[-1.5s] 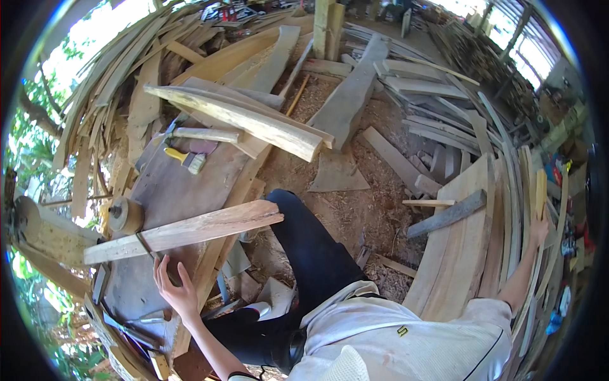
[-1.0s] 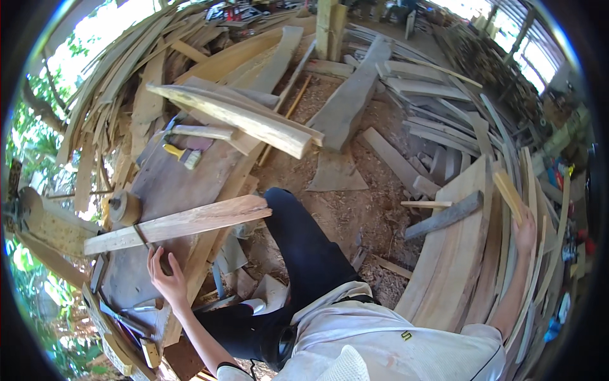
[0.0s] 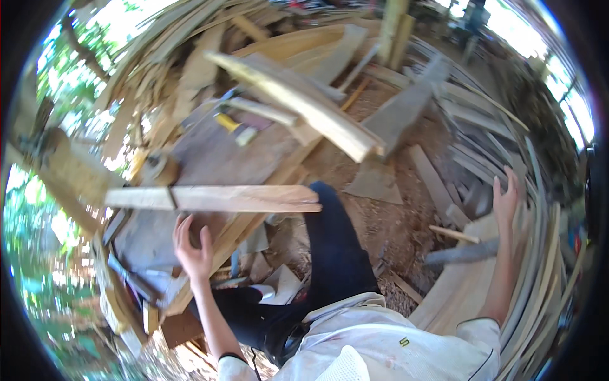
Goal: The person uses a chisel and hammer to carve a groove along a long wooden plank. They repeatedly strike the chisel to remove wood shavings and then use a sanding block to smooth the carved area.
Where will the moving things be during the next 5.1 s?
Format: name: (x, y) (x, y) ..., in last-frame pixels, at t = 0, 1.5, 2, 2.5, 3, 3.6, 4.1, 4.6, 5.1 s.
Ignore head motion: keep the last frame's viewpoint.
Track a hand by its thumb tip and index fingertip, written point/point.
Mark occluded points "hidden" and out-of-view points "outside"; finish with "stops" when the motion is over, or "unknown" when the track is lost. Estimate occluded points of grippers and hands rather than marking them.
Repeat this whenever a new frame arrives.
long wooden plank: (211, 198) (211, 198) (211, 198) (216, 198) (217, 192) (219, 186) stops
narrow chisel with wooden handle: (178, 211) (178, 211) (178, 211) (170, 236) (182, 227) (184, 220) (199, 223) (181, 211) (187, 222)
claw hammer: (252, 107) (249, 116) (321, 134) (314, 162) (310, 158) (313, 145) stops
left hand: (203, 229)/(191, 218) (210, 237)/(185, 223) (202, 246)/(182, 236) (168, 248)/(147, 244) (195, 222)/(183, 226) (196, 216)/(186, 218) (227, 218)/(215, 229) (197, 196)/(186, 211) (220, 216)/(201, 226)
right hand: (496, 178)/(505, 165) (283, 171)/(277, 167) (327, 177)/(316, 172) (309, 211)/(317, 194) (309, 205)/(315, 181) (310, 187)/(318, 168) (311, 188)/(318, 167) (314, 188)/(323, 176) (319, 189)/(323, 165)

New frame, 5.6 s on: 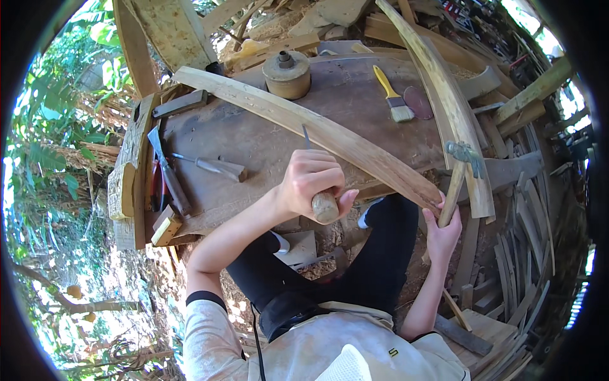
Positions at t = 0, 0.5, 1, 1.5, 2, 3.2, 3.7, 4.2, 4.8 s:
long wooden plank: (317, 129) (320, 131) (315, 129) (305, 121) (290, 131) (315, 129) (315, 127) (321, 123) (324, 138)
narrow chisel with wooden handle: (316, 174) (328, 185) (326, 185) (339, 186) (327, 188) (280, 132) (278, 134) (298, 135) (292, 140)
claw hammer: (458, 176) (457, 176) (453, 172) (426, 179) (421, 170) (411, 150) (441, 191) (429, 191) (434, 195)
left hand: (351, 189)/(327, 192) (358, 198)/(340, 201) (353, 200)/(338, 204) (365, 206)/(355, 207) (359, 214)/(344, 208) (290, 143)/(301, 109) (280, 142)/(301, 109) (300, 140)/(318, 110) (304, 152)/(317, 124)
right hand: (424, 209)/(441, 194) (424, 207)/(439, 200) (423, 207)/(440, 196) (416, 210)/(435, 195) (422, 202)/(434, 184) (421, 184)/(431, 168) (433, 212)/(447, 200) (423, 214)/(435, 203) (421, 219)/(430, 211)

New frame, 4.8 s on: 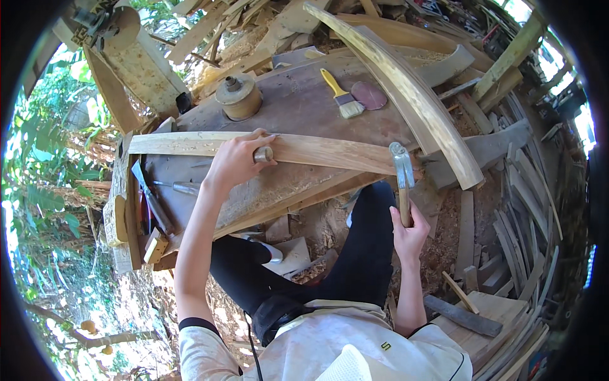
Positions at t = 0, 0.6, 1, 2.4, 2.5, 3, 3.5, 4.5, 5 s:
long wooden plank: (281, 148) (265, 142) (260, 145) (262, 163) (261, 172) (246, 164) stops
narrow chisel with wooden handle: (254, 154) (258, 186) (235, 179) (224, 134) (224, 135) (266, 197) (262, 183) (278, 177) (270, 178)
claw hammer: (403, 183) (399, 156) (386, 161) (374, 220) (369, 227) (379, 206) (369, 210) (367, 225) (366, 228)
left hand: (266, 163)/(274, 135) (300, 194)/(285, 189) (258, 167)/(245, 160) (241, 132)/(225, 140) (239, 133)/(224, 139) (302, 200)/(279, 208) (293, 185)/(272, 190) (307, 178)/(290, 182) (298, 175)/(284, 181)
right hand: (393, 209)/(403, 199) (383, 191)/(388, 184) (390, 193)/(400, 181) (387, 258)/(392, 246) (380, 264)/(385, 255) (372, 241)/(372, 243) (370, 243)/(365, 245) (360, 254)/(355, 248) (357, 254)/(359, 238)

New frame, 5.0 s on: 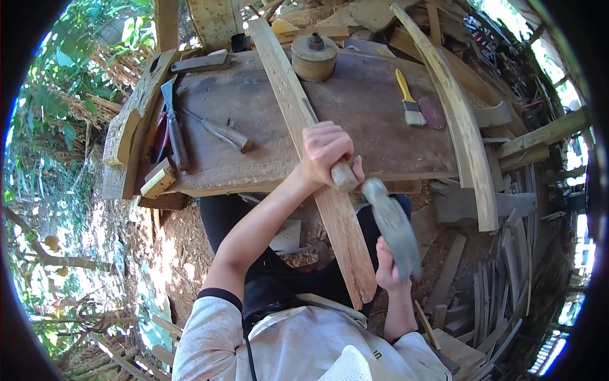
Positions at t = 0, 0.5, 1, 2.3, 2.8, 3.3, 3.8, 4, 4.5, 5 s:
long wooden plank: (301, 124) (301, 124) (305, 125) (323, 145) (311, 134) stops
narrow chisel with wooden handle: (327, 149) (331, 150) (326, 163) (330, 197) (355, 170) (352, 177) (341, 173) (341, 172) (339, 166) (338, 163)
claw hammer: (392, 233) (404, 265) (393, 229) (416, 243) (444, 237) (431, 292) (400, 260) (411, 263) (418, 289) (415, 292)
left hand: (356, 158)/(342, 157) (355, 156)/(343, 158) (352, 163)/(337, 168) (361, 209)/(342, 210) (380, 184)/(371, 180) (376, 193)/(363, 188) (371, 186)/(354, 184) (368, 184)/(352, 181) (368, 184)/(354, 178) (366, 182)/(352, 176)
right hand: (374, 256)/(382, 241) (386, 255)/(386, 256) (357, 250)/(372, 248) (384, 273)/(397, 266) (436, 258)/(420, 250) (402, 286)/(407, 266) (384, 268)/(393, 260) (390, 264)/(396, 259) (392, 263)/(395, 264) (384, 262)/(393, 255)

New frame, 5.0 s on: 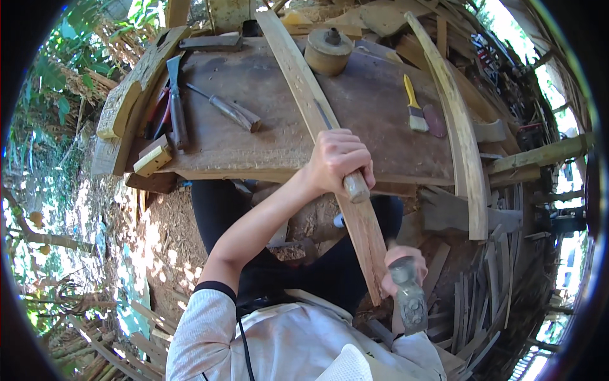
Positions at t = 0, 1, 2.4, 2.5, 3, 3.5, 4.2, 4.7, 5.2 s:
long wooden plank: (320, 119) (320, 119) (328, 134) (328, 135) (329, 139) (340, 139) stops
narrow chisel with wooden handle: (342, 157) (335, 150) (323, 178) (320, 181) (318, 181) (323, 182) (325, 183) (323, 185) (328, 177)
claw hammer: (408, 291) (395, 267) (401, 233) (404, 237) (406, 236) (433, 225) (428, 222) (428, 221) (436, 222)
left hand: (367, 178)/(355, 171) (361, 168)/(345, 161) (347, 187)/(330, 189) (343, 190)/(327, 192) (338, 191)/(327, 194) (341, 196)/(331, 196) (343, 196)/(333, 197) (342, 198)/(332, 198) (344, 189)/(334, 188)
right hand: (378, 259)/(388, 252) (375, 253)/(381, 244) (372, 256)/(390, 256) (374, 259)/(390, 260) (377, 257)/(391, 259) (405, 244)/(417, 244) (402, 244)/(414, 242) (403, 243)/(414, 241) (421, 235)/(422, 240)

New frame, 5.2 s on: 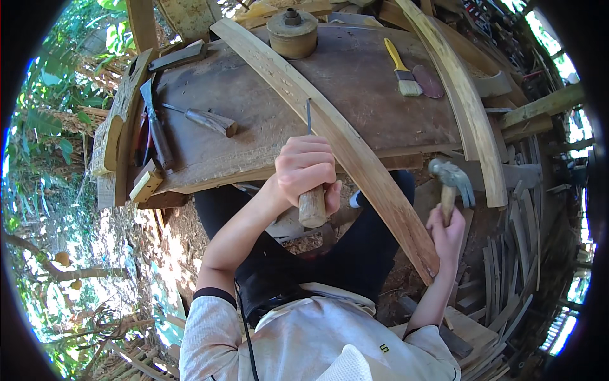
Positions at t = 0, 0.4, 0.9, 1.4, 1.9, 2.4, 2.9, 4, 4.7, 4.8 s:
long wooden plank: (329, 125) (331, 120) (331, 120) (331, 120) (331, 120) (331, 120) (346, 121) (350, 112) stops
narrow chisel with wooden handle: (311, 169) (314, 164) (315, 161) (316, 159) (319, 151) (317, 151) (312, 157) (326, 150) (327, 138) (319, 135)
claw hammer: (449, 193) (417, 252) (370, 305) (344, 290) (360, 274) (403, 260) (402, 176) (416, 215) (380, 277) (359, 223)
left hand: (332, 178)/(319, 180) (339, 173)/(326, 173) (337, 166)/(324, 170) (341, 168)/(327, 165) (345, 167)/(329, 161) (338, 161)/(324, 162) (332, 158)/(322, 165) (353, 168)/(337, 163) (351, 158)/(337, 150) (347, 150)/(334, 144)
right hand: (435, 210)/(437, 215) (405, 264)/(420, 241) (354, 296)/(364, 286) (335, 279)/(342, 268) (343, 253)/(350, 246) (376, 248)/(383, 238) (399, 186)/(401, 188) (393, 227)/(391, 218) (351, 249)/(360, 244) (350, 242)/(358, 239)

